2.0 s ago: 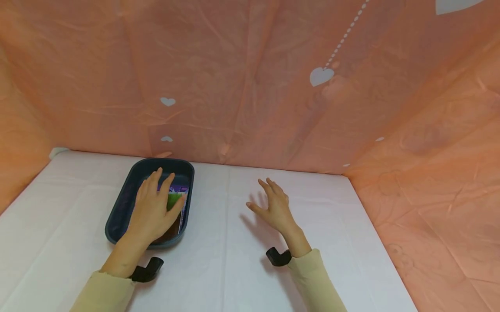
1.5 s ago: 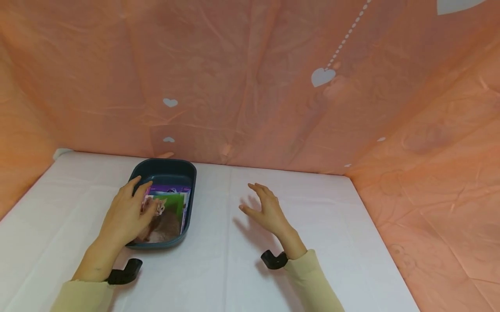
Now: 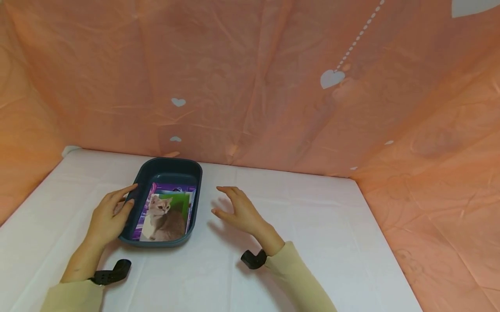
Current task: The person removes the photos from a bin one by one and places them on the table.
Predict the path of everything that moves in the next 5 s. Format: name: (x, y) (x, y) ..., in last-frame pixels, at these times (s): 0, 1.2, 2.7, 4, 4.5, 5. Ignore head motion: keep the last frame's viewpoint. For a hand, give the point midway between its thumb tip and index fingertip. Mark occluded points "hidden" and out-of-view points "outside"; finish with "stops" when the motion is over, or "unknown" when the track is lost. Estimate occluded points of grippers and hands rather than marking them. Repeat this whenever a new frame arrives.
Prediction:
cat photo with green background: (166, 218) (166, 218) (164, 218) (174, 197) (198, 192) (216, 194)
right hand: (211, 199) (164, 187) (158, 196) (176, 175) (199, 172) (214, 173)

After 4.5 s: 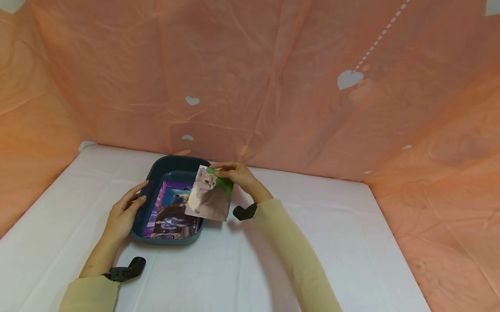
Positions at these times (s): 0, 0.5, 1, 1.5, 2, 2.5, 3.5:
cat photo with green background: (210, 193) (228, 196) stops
right hand: (209, 171) (225, 173) (227, 175) (229, 172) (232, 166) (211, 163) (169, 180)

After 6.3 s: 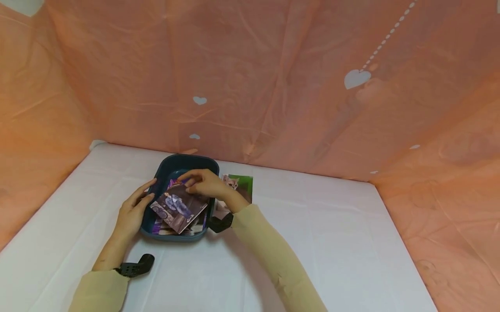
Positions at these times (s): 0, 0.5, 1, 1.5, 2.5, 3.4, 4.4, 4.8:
small dark photo of a person in a suit: (180, 207) (193, 198) (213, 194) (236, 193) (268, 193) stops
right hand: (179, 186) (197, 177) (220, 176) (244, 179) (279, 184) (284, 183) (257, 179) (238, 177)

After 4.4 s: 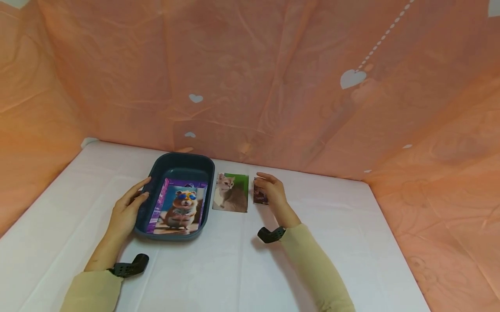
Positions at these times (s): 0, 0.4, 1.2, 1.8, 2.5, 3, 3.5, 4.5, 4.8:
right hand: (253, 178) (234, 176) (195, 164) (173, 171) (168, 181) (168, 186) (172, 191) (170, 188) (174, 183)

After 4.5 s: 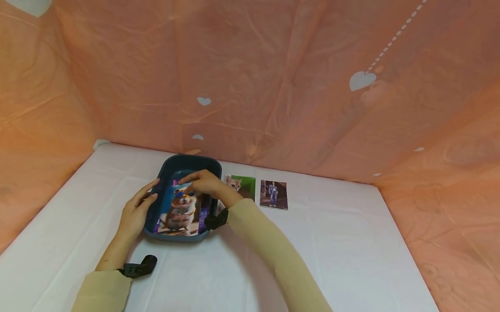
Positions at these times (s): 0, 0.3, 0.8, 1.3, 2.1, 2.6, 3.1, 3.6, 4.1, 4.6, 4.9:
photo of a hamster in sunglasses: (180, 210) (181, 205) (192, 197) (221, 197) (263, 203) (282, 205) (296, 204) (306, 203) stops
right hand: (178, 189) (182, 184) (197, 174) (221, 174) (257, 181) (277, 183) (291, 184) (302, 185) (304, 182) (312, 180) (307, 184)

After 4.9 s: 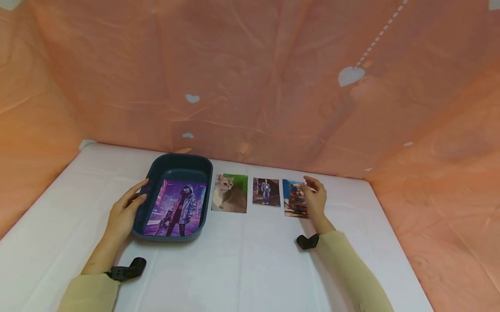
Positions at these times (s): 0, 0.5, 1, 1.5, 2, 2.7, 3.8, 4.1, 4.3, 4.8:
right hand: (299, 181) (259, 182) (235, 173) (212, 161) (191, 158) (177, 175) (170, 183) (174, 182) (176, 177) (184, 172)

